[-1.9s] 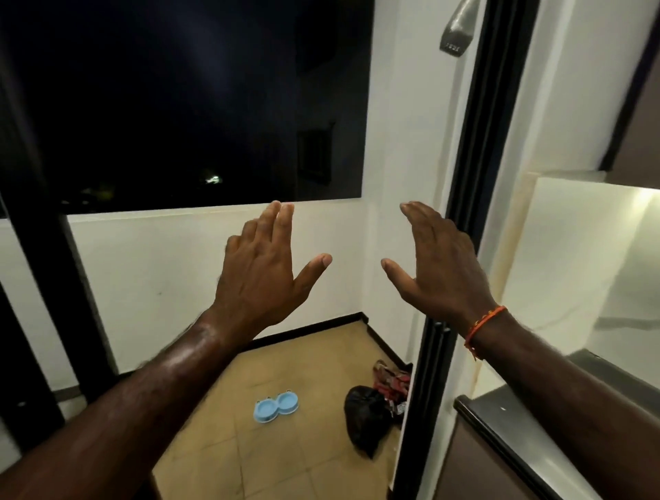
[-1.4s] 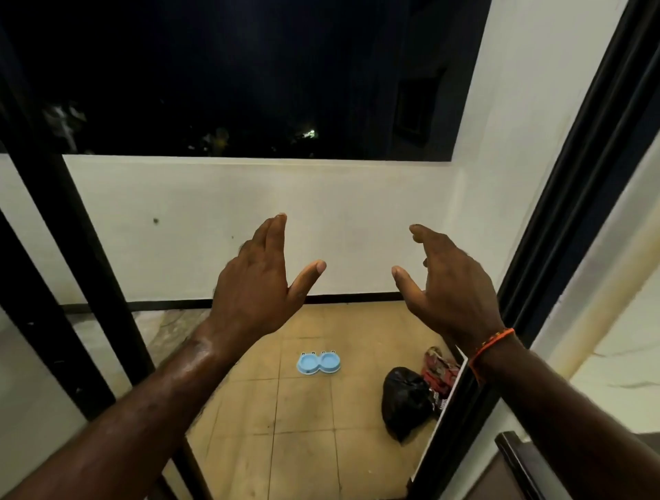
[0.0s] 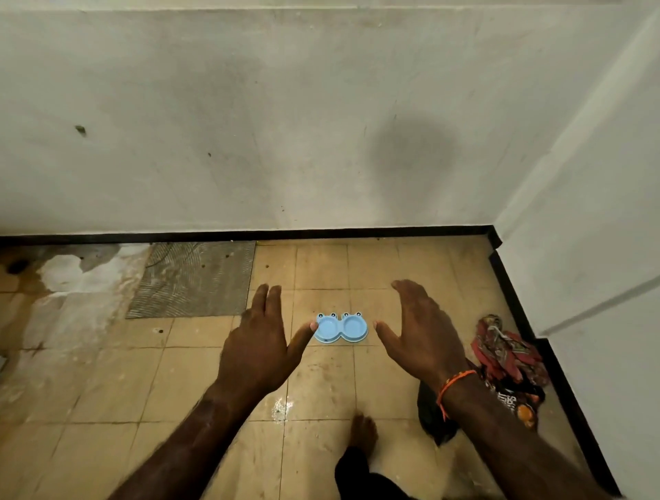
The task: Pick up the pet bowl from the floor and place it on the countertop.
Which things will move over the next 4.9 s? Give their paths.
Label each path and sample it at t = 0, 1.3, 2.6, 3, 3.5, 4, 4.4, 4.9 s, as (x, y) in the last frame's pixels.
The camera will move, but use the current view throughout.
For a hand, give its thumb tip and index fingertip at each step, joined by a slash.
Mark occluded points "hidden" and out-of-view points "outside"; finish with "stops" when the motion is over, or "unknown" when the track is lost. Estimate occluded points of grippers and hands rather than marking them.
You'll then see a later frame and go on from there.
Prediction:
blue double pet bowl: (340, 328) (338, 325) (375, 233) (441, 178) (544, 193) outside hidden hidden
left hand: (314, 320)/(276, 285) (332, 342)/(316, 316) (349, 248)/(339, 205) (397, 184)/(390, 139) (465, 149)/(480, 148) outside unknown
right hand: (376, 321)/(394, 281) (347, 338)/(359, 313) (390, 259)/(423, 224) (456, 217)/(518, 179) (533, 242)/outside unknown

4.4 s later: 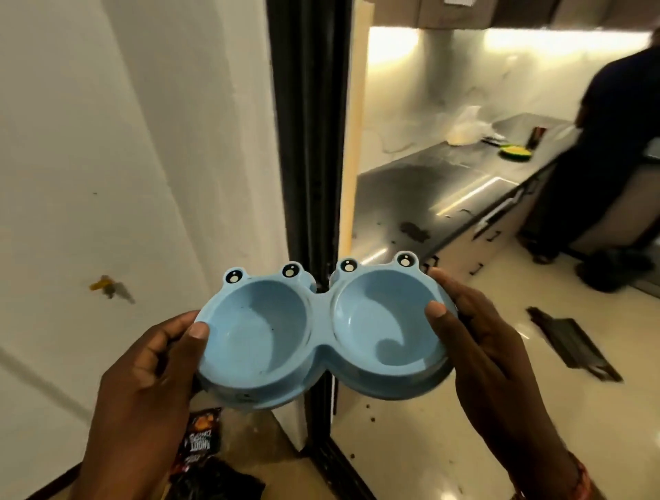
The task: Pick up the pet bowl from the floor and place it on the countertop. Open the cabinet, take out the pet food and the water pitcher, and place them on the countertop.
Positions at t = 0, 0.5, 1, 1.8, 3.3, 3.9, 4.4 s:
blue double pet bowl: (323, 330) (440, 355) (573, 346) (554, 228) (452, 163) (434, 192) (448, 173)
left hand: (210, 321)/(209, 314) (322, 306)/(332, 282) (465, 297)/(465, 280) (497, 214)/(496, 204) (417, 187)/(414, 181) (406, 214)/(405, 211) (411, 133)/(389, 128)
right hand: (439, 300)/(429, 272) (629, 394)/(609, 335) outside (612, 258)/(630, 230) (458, 174)/(449, 167) (436, 199)/(425, 194) (431, 132)/(426, 114)

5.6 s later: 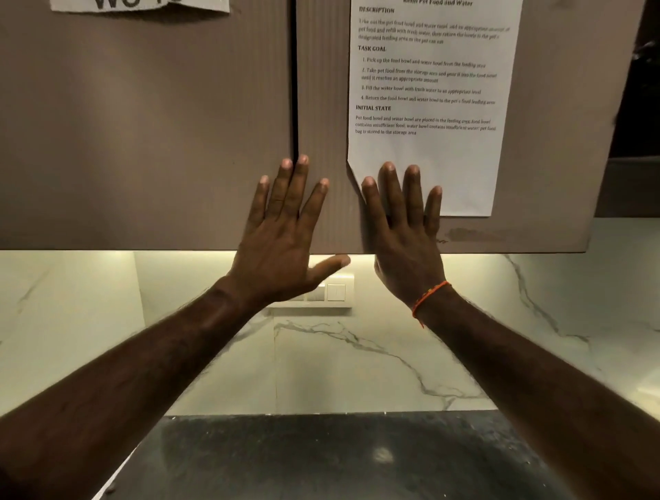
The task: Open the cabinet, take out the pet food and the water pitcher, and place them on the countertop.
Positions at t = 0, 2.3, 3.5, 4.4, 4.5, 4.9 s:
brown cabinet door with instruction sheet: (454, 126) outside hidden hidden hidden hidden
brown cabinet door labelled WS 19: (146, 126) (146, 126) (146, 126) (112, 20) outside outside

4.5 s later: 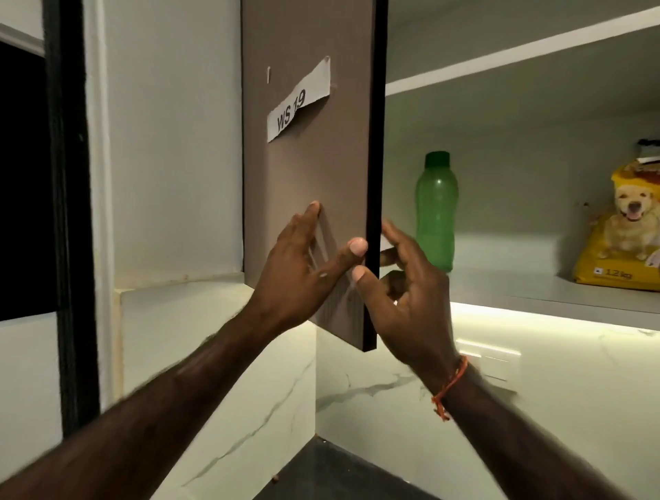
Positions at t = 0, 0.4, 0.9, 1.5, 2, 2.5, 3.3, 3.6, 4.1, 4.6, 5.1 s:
brown cabinet door labelled WS 19: (309, 160) (233, 162) (128, 143) (119, 149) (261, 200) stops
yellow dog food bag: (625, 225) (625, 225) (625, 225) (625, 225) (625, 225) (625, 225) (625, 225) outside outside outside outside
left hand: (362, 241)/(315, 199) (253, 243)/(218, 150) (42, 231)/outside (10, 264)/outside (117, 258)/(25, 185) (390, 257)/(327, 190) (630, 287)/(604, 220) (641, 281)/(594, 221) (646, 274)/(655, 246) (642, 286)/(649, 249) outside/(636, 281)
right hand: (358, 262)/(380, 219) (243, 282)/(234, 248) (44, 322)/(109, 239) (60, 354)/(69, 273) (153, 334)/(165, 259) (414, 302)/(451, 222) outside outside outside outside outside

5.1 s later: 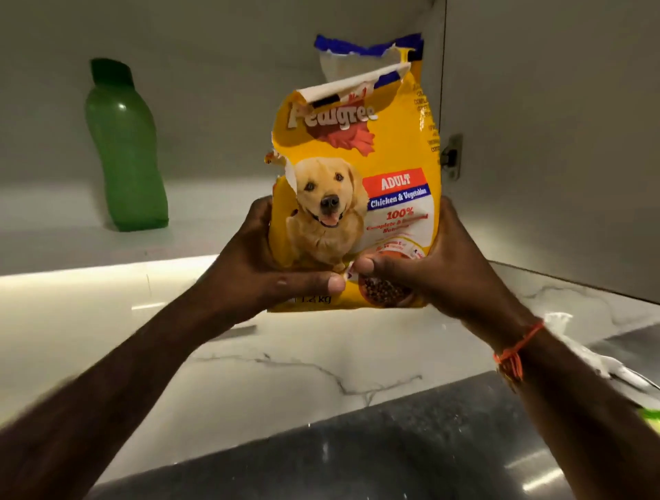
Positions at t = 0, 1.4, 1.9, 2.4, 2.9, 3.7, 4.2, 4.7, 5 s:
yellow dog food bag: (356, 186) outside outside stops
green water bottle: (127, 147) (127, 147) (127, 147) (127, 147) (127, 147) (98, 139) outside outside outside
left hand: (334, 286)/(306, 202) outside (394, 483)/(371, 389) (222, 201)/(166, 92) (141, 212)/(72, 126) (116, 197)/(126, 179) (11, 265)/outside outside outside
right hand: (362, 265)/(396, 197) outside (390, 449)/(421, 373) (224, 194)/(259, 107) (138, 205)/(174, 135) (130, 224)/(143, 174) outside outside outside

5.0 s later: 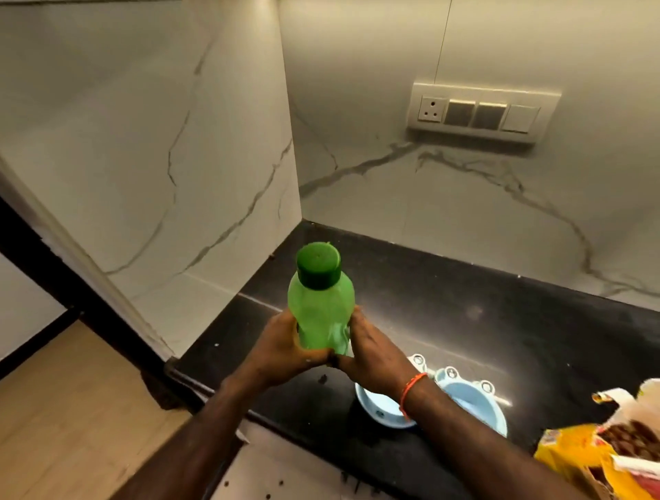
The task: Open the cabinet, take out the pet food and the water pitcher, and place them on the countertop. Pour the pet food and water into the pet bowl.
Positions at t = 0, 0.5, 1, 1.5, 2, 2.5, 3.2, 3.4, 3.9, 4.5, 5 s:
green water bottle: (322, 304) (302, 330) (311, 334) stops
handful of brown kibble: hidden hidden hidden hidden hidden hidden hidden (634, 442) outside (479, 382) (453, 414)
left hand: (332, 353)/(322, 319) (312, 370)/(298, 337) (324, 364)/(269, 298) (368, 316)/(334, 280) (582, 386)/(573, 352) (637, 464)/(621, 411) (647, 466)/(655, 429) (652, 464)/(655, 424) (650, 441)/(645, 402) (450, 362)/(454, 349) (448, 362)/(449, 364)
right hand: (321, 357)/(336, 298) (308, 368)/(316, 324) (332, 353)/(332, 311) (380, 333)/(384, 291) (624, 396)/(630, 374) (607, 459)/outside (614, 448)/(619, 417) (622, 439)/(622, 430) (640, 425)/(653, 424) (470, 397)/(471, 387) (454, 415)/(443, 414)

